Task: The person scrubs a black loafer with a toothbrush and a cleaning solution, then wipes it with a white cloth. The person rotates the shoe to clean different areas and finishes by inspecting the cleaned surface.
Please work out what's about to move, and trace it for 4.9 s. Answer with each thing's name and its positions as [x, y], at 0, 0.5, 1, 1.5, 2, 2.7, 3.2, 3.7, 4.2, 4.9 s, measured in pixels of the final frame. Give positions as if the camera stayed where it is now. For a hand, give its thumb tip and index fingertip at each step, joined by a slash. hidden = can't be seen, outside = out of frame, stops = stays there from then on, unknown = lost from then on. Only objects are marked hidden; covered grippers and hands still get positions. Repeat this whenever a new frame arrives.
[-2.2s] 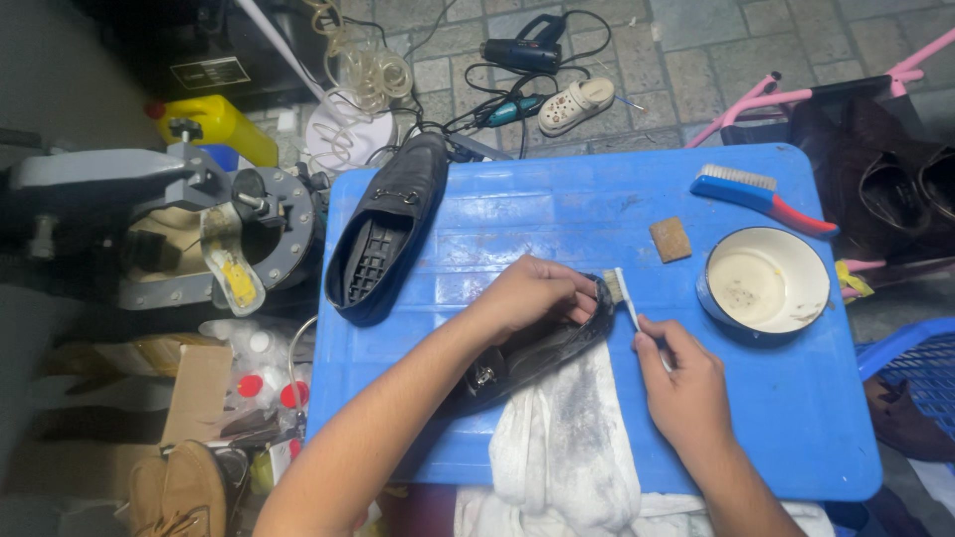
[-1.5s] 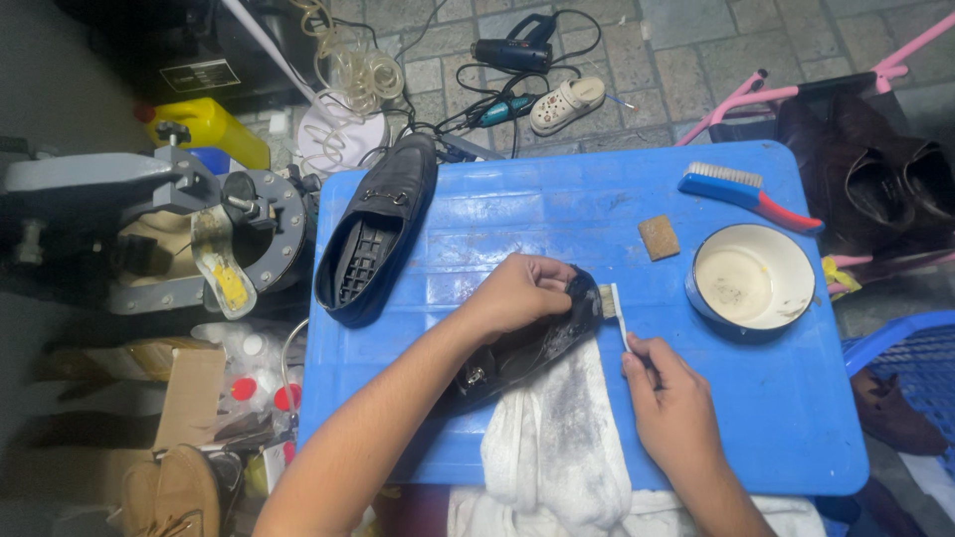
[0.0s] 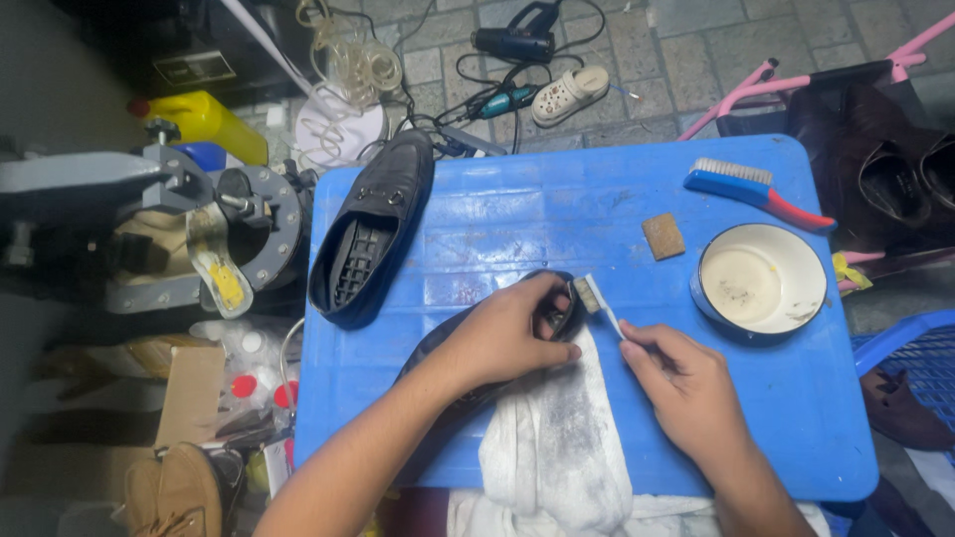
black leather loafer with metal buckle: [477, 358] [497, 323] [489, 323] [477, 315] [507, 292] [520, 297] [512, 295] [524, 298] stops
white toothbrush: [618, 325] [625, 317] [591, 304] [584, 279] [792, 303] [691, 288] [608, 279] [646, 262] [656, 257] [644, 253]
left hand: [572, 360]/[564, 299] [545, 222]/[562, 255] [552, 204]/[564, 247] [424, 395]/[389, 345] [441, 366]/[426, 342] [453, 373]/[442, 343] [446, 373]/[439, 344] [448, 374]/[440, 343] [441, 375]/[442, 342] [439, 377]/[439, 344]
right hand: [625, 349]/[623, 330] [630, 338]/[633, 321] [593, 325]/[593, 311] [591, 304]/[594, 289] [810, 320]/[814, 300] [699, 312]/[705, 283] [603, 305]/[603, 294] [652, 283]/[651, 269] [664, 275]/[665, 257] [653, 268]/[655, 253]

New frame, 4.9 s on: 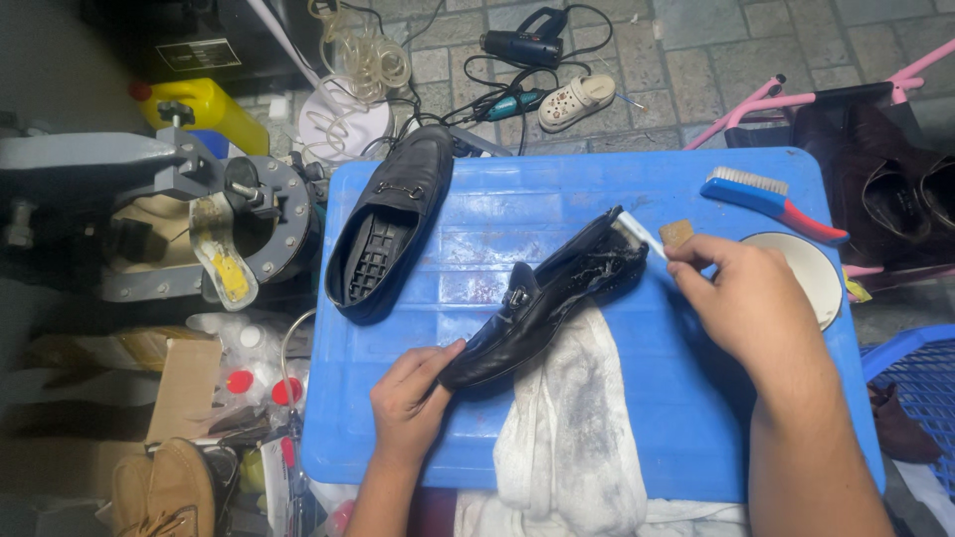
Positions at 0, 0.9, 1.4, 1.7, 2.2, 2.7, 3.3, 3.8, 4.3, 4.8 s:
black leather loafer with metal buckle: [546, 298] [544, 305] [543, 302] [543, 301] [556, 295] [558, 297] [558, 287] [546, 265] [556, 260] [559, 261]
white toothbrush: [666, 257] [689, 263] [681, 253] [712, 276] [782, 301] [654, 278] [574, 356] [592, 315] [569, 354] [541, 381]
left hand: [454, 375]/[457, 341] [453, 375]/[456, 341] [453, 375]/[456, 341] [454, 375]/[455, 341] [483, 377]/[477, 342] [487, 382]/[483, 341] [482, 378]/[478, 337] [479, 361]/[478, 316] [486, 340]/[481, 296] [493, 340]/[474, 306]
right hand: [675, 271]/[676, 258] [697, 282]/[702, 271] [681, 262]/[684, 246] [725, 299]/[728, 280] [794, 315]/[804, 300] [665, 304]/[667, 284] [598, 380]/[594, 360] [604, 333]/[602, 318] [578, 379]/[577, 361] [561, 402]/[555, 383]

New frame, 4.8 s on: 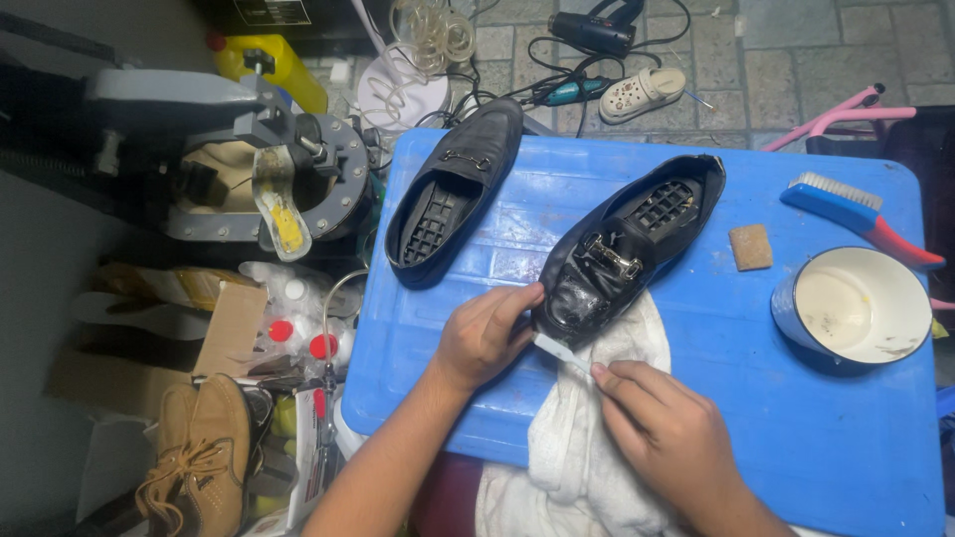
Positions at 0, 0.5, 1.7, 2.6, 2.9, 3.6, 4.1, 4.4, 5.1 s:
black leather loafer with metal buckle: [627, 249] [630, 251] [635, 267] [638, 256] [633, 257] stops
white toothbrush: [591, 370] [595, 366] [687, 293] [664, 297] [680, 321] [678, 334] [622, 379] [898, 325] [842, 332]
left hand: [543, 323]/[534, 284] [542, 319]/[533, 282] [615, 242]/[639, 220] [583, 242]/[625, 193] [590, 246]/[630, 211] [588, 255]/[633, 222] [590, 256]/[635, 226] [586, 255]/[636, 222] [557, 226]/[635, 217]
right hand: [609, 393]/[605, 373] [613, 386]/[611, 368] [694, 323]/[694, 310] [677, 320]/[680, 311] [683, 342]/[688, 332] [677, 361]/[681, 351] [641, 395]/[639, 377] [910, 350]/[927, 330] [855, 361]/[867, 334]

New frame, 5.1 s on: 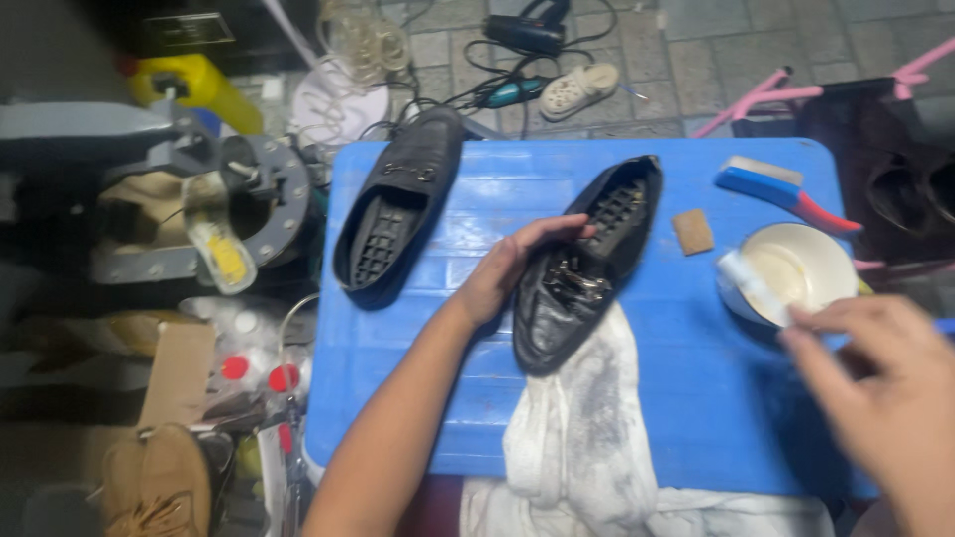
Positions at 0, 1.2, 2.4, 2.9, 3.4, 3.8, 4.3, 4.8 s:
black leather loafer with metal buckle: [585, 264] [588, 265] [595, 269] [595, 271] [596, 267] [585, 267] [565, 240] [563, 270]
white toothbrush: [779, 310] [589, 371] [594, 341] [604, 353] [592, 385] [594, 385] [599, 378] [619, 380]
left hand: [507, 236]/[582, 220] [522, 238]/[591, 227] [481, 220]/[575, 200] [487, 222]/[580, 211] [581, 293]/[595, 258] [572, 262]/[566, 249] [535, 228]/[540, 230] [538, 264]/[539, 266]
right hand: [793, 337]/[801, 310] [602, 400]/[595, 376] [603, 359]/[602, 340] [614, 382]/[611, 369] [607, 406]/[603, 388] [607, 406]/[603, 387] [605, 391]/[610, 376] [634, 395]/[632, 378]

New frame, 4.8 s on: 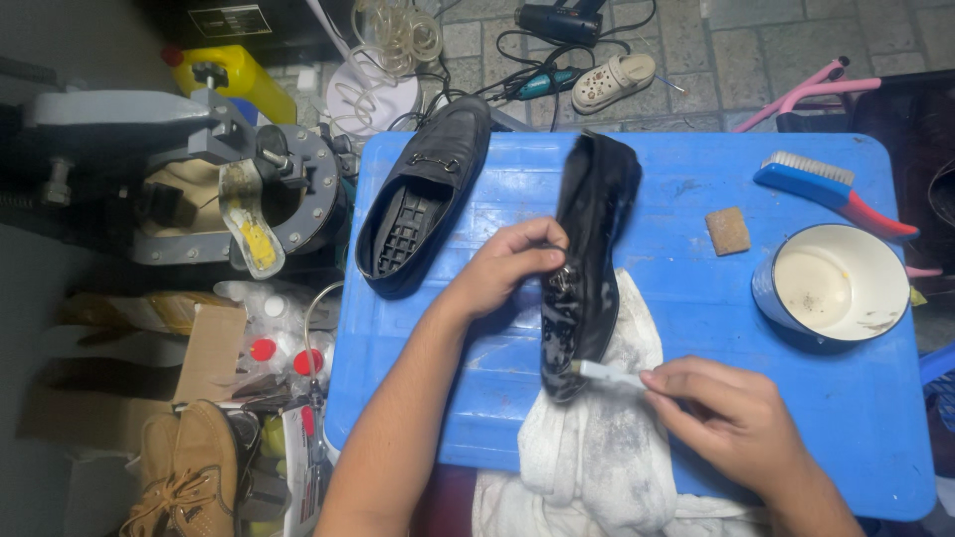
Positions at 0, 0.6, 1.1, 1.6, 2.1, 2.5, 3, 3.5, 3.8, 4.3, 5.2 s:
black leather loafer with metal buckle: [586, 265] [601, 282] [589, 274] [600, 275] [599, 275] [592, 280] [584, 282] [568, 290] [576, 292] [589, 305] [594, 312]
white toothbrush: [642, 382] [642, 354] [843, 289] [906, 283] [645, 342] [647, 323] [639, 307] [606, 357] [640, 328] [674, 287] [713, 257]
left hand: [560, 259]/[561, 260] [583, 276]/[577, 274] [579, 267]/[573, 264] [584, 265]/[577, 264] [581, 264]/[580, 259] [578, 265]/[581, 267] [567, 251]/[575, 263] [550, 242]/[553, 257] [556, 251]/[559, 265] [566, 280]/[555, 286] [584, 298]/[564, 306]
right hand: [657, 397]/[656, 380] [648, 372]/[652, 359] [854, 308]/[868, 284] [900, 294]/[918, 281] [662, 361]/[663, 344] [663, 338]/[667, 324] [653, 326]/[657, 313] [614, 378]/[612, 362] [644, 343]/[645, 328] [678, 303]/[686, 295] [712, 271]/[717, 264]

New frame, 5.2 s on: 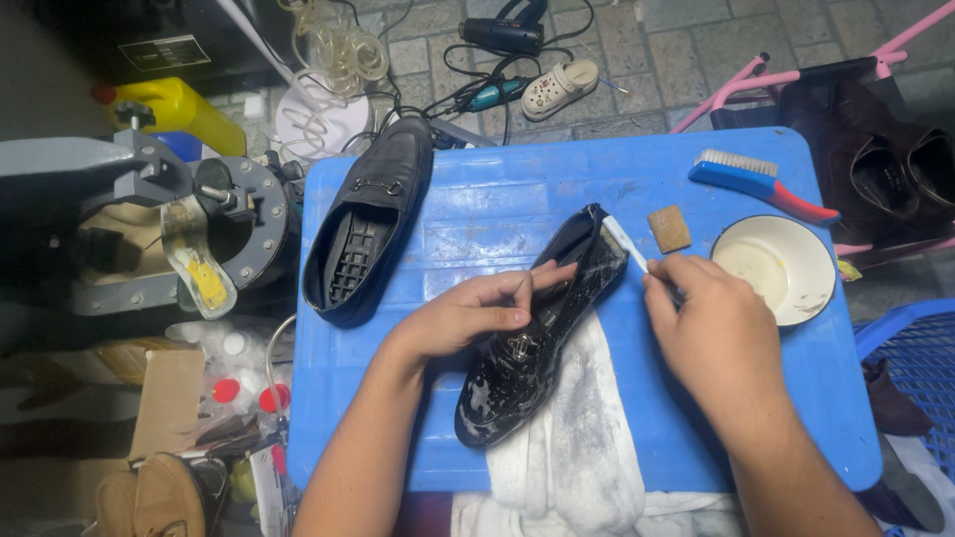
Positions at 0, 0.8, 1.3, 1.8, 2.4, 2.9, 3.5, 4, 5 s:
black leather loafer with metal buckle: [540, 328] [533, 324] [533, 323] [506, 310] [507, 303] [472, 323] [455, 430] [452, 413] [455, 371]
white toothbrush: [646, 265] [642, 264] [639, 250] [635, 309] [613, 358] stops
stained white cloth: [569, 433] [569, 433] [569, 433] [569, 433] [554, 461] [607, 431] [611, 439] [678, 434] [553, 398]
left hand: [528, 316]/[513, 325] [521, 305]/[506, 314] [521, 309]/[506, 315] [504, 278]/[496, 289] [503, 266]/[491, 269] [350, 306]/[381, 243] [482, 391]/[439, 379] [452, 415]/[476, 401] [375, 304]/[472, 332]
right hand: [648, 279]/[653, 271] [651, 290]/[654, 276] [649, 275]/[653, 261] [645, 336]/[652, 319] [585, 393]/[579, 332] [681, 372]/[686, 366] [714, 356]/[682, 347] [782, 374]/[717, 368] [509, 388]/[514, 321]

